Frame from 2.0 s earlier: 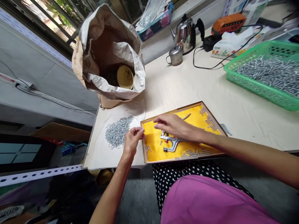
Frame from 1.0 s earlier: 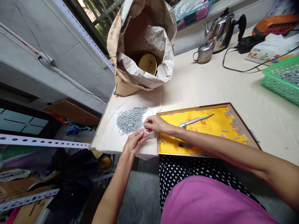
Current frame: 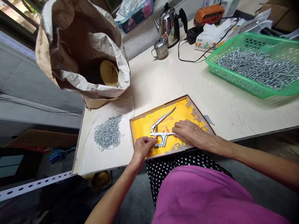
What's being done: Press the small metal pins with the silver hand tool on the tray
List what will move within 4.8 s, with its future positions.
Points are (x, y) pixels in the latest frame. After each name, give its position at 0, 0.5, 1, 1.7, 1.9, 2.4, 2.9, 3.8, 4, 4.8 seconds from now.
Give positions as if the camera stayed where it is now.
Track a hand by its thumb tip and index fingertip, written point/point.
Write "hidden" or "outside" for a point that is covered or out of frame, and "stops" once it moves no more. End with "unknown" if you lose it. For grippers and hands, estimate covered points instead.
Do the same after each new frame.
silver hand press pliers: (160, 133) (161, 132) (161, 132) (161, 133) (161, 133) (161, 132) (160, 133) (167, 130) (169, 128) (158, 128)
left hand: (158, 138)/(154, 144) (162, 140)/(155, 147) (163, 142)/(153, 147) (162, 140)/(155, 146) (162, 141)/(155, 147) (162, 139)/(155, 146) (162, 140)/(156, 148) (169, 136)/(166, 123) (172, 133)/(170, 122) (173, 135)/(176, 135)
right hand: (175, 133)/(176, 135) (175, 132)/(176, 135) (175, 133)/(174, 135) (176, 137)/(169, 119) (177, 138)/(167, 118) (176, 136)/(165, 114) (174, 134)/(167, 118) (173, 135)/(169, 123) (174, 132)/(173, 123) (169, 111)/(170, 112)

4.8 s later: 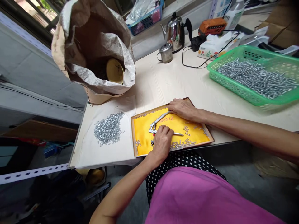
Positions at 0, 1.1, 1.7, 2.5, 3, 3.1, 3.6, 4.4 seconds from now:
silver hand press pliers: (158, 126) (160, 131) (159, 131) (159, 130) (159, 130) (159, 130) (159, 130) (165, 127)
small metal pin: hidden hidden (121, 119) (154, 137) (155, 138) (156, 138) (156, 139) hidden
left hand: (172, 134)/(175, 134) (120, 118)/(121, 119) (121, 119)/(123, 120) (155, 135)/(153, 138) (159, 136)/(153, 143) (160, 136)/(153, 143) (161, 136)/(154, 144) (169, 132)/(166, 119)
right hand: (170, 111)/(171, 112) (168, 132)/(172, 133) (168, 131)/(171, 132) (168, 131)/(170, 133) (169, 130)/(171, 132) (169, 131)/(171, 133) (169, 131)/(163, 114) (172, 134)/(171, 121)

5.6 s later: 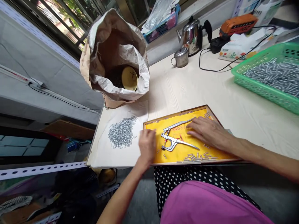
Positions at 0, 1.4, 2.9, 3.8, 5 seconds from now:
silver hand press pliers: (172, 138) (177, 135) (178, 136) (182, 132) (173, 134)
small metal pin: hidden (164, 140) (174, 143) hidden hidden
left hand: (154, 135)/(157, 133) (165, 140)/(163, 141) (176, 142)/(173, 143) (188, 132)/(184, 130) (160, 144)/(157, 149)
right hand: (188, 132)/(188, 131) (192, 138)/(190, 141) (189, 139)/(190, 128) (190, 129)/(190, 130) (188, 135)/(189, 138)

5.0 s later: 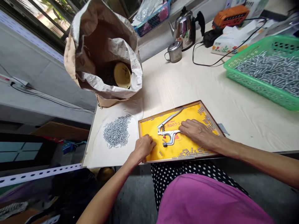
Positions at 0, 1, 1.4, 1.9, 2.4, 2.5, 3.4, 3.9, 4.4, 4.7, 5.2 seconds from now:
silver hand press pliers: (169, 131) (169, 131) (169, 131) (169, 131) (169, 130) (169, 131) (169, 131) (170, 130) (171, 130) (177, 127) (174, 126)
small metal pin: hidden hidden hidden hidden (149, 128) (159, 135) (165, 140) (166, 140) hidden hidden hidden
left hand: (156, 142)/(154, 146) (162, 143)/(164, 143) (137, 134)/(138, 136) (130, 122)/(131, 123) (149, 128)/(148, 129) (159, 133)/(157, 136) (167, 139)/(164, 143) (169, 138)/(164, 143) (174, 135)/(170, 127) (181, 132)/(181, 121) (182, 132)/(182, 129)
right hand: (183, 131)/(184, 134) (183, 130)/(184, 133) (183, 131)/(184, 134) (183, 130)/(184, 133) (182, 130)/(183, 133) (182, 130)/(183, 133) (182, 131)/(182, 132) (182, 135)/(176, 115) (182, 132)/(183, 124) stops

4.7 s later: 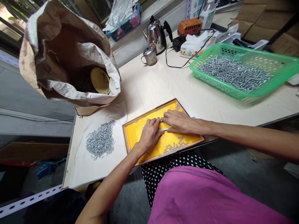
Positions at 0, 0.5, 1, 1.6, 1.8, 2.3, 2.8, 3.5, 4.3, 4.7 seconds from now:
silver hand press pliers: (159, 127) (156, 127) (153, 129) (155, 133) (154, 134) (155, 132) (156, 134) stops
small metal pin: hidden hidden hidden hidden hidden (147, 138) (149, 140) (152, 145) stops
left hand: (163, 130)/(162, 121) (164, 131)/(164, 127) (167, 137)/(167, 135) (115, 124)/(117, 124) (114, 123)/(117, 123) (146, 138)/(146, 139) (149, 140)/(149, 142) (153, 144)/(151, 149) (153, 146)/(149, 150) (156, 145)/(150, 151)
right hand: (166, 129)/(164, 122) (166, 129)/(164, 121) (163, 114)/(164, 116) (165, 115)/(164, 118) (165, 115)/(164, 117) (163, 111)/(163, 115) (160, 115)/(161, 116) (161, 122)/(160, 119) (168, 141)/(157, 121) (165, 138)/(157, 121)

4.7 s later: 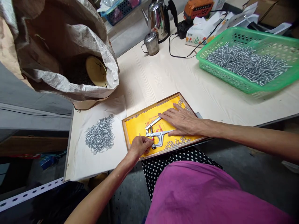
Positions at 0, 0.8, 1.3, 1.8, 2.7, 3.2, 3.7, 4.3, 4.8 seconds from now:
silver hand press pliers: (156, 132) (161, 126) (160, 127) (153, 130) (151, 136) (151, 135) (151, 133) (155, 127) (155, 127)
small metal pin: hidden hidden hidden hidden hidden hidden (144, 137) (151, 136) (151, 136)
left hand: (157, 141)/(150, 147) (168, 130)/(164, 117) (167, 127)/(163, 127) (151, 140)/(153, 140) (116, 128)/(118, 127) (110, 120)/(112, 121) (145, 137)/(145, 137) (150, 137)/(151, 137) (153, 133)/(150, 141)
right hand: (166, 134)/(157, 117) (168, 131)/(165, 118) (167, 125)/(169, 125) (168, 129)/(165, 127) (168, 127)/(166, 129) (167, 127)/(167, 129) (167, 127)/(166, 130) (173, 124)/(172, 128) (173, 123)/(172, 128)

